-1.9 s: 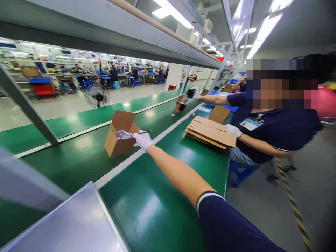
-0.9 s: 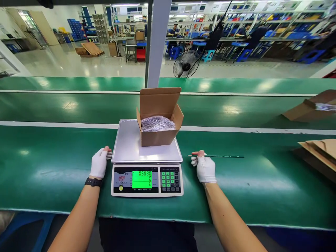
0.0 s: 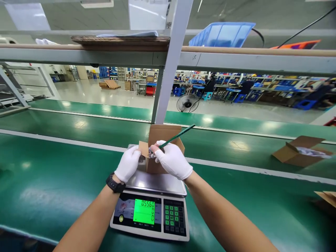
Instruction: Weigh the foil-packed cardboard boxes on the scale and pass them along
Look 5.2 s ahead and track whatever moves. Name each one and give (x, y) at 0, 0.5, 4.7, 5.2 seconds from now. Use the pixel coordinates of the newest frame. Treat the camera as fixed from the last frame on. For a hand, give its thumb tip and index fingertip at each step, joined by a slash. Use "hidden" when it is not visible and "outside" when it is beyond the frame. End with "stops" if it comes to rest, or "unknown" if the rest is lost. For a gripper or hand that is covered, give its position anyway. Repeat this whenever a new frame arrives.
cardboard box with foil-wrapped contents: (163, 150) (164, 150) hidden (37, 148)
cardboard box with foil-wrapped contents: (300, 153) (300, 153) (184, 145) (160, 155)
green pencil: (174, 138) (170, 137) (211, 146) (214, 212)
left hand: (142, 148)/(144, 154) (141, 149)/(144, 153) (123, 155)/(120, 160) (113, 163)/(113, 169)
right hand: (153, 145)/(155, 153) (150, 145)/(152, 154) (198, 141)/(200, 145) (197, 189)/(197, 188)

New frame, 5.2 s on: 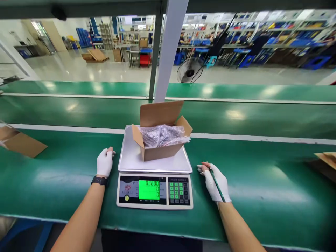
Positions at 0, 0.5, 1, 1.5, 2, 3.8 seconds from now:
cardboard box with foil-wrapped contents: (162, 136) (162, 136) (160, 134) (161, 133) (162, 133) (158, 143)
green pencil: (217, 183) (206, 162) (186, 120) (169, 118) (170, 118) (196, 146)
left hand: (111, 148)/(113, 154) (104, 146)/(107, 151) (136, 139)/(138, 141) stops

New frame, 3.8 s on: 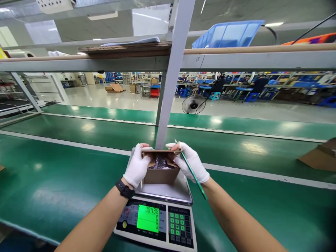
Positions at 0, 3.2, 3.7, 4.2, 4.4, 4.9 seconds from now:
cardboard box with foil-wrapped contents: (321, 156) (321, 156) (235, 130) (189, 140) (170, 154) (169, 155)
green pencil: (192, 172) hidden hidden (226, 150) (239, 180) (236, 213)
right hand: (171, 156)/(171, 151) (266, 159)/(268, 161) (245, 141)/(249, 143) (204, 145)/(211, 150) (202, 160)/(197, 159) (206, 192)/(203, 197)

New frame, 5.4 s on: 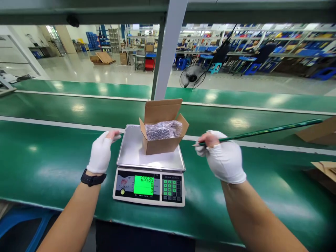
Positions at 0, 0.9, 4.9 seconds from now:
cardboard box with foil-wrapped contents: (321, 132) (321, 132) (172, 127)
green pencil: (257, 134) (169, 116) (228, 135)
left hand: (113, 132)/(119, 134) (135, 133)/(142, 134) unknown
right hand: (206, 132)/(199, 141) (145, 128)/(149, 137) (197, 120)/(195, 127)

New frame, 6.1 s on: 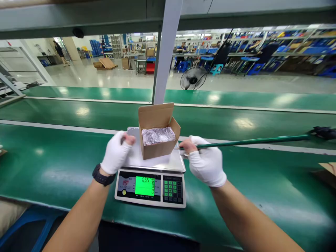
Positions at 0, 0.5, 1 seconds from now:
cardboard box with foil-wrapped contents: (158, 134) (150, 133) (152, 133)
green pencil: (247, 142) (173, 119) (162, 120)
left hand: (132, 135)/(129, 142) (130, 135)/(136, 140) (130, 135)/(137, 137)
right hand: (184, 139)/(181, 149) (144, 128)/(148, 137) (138, 131)/(141, 139)

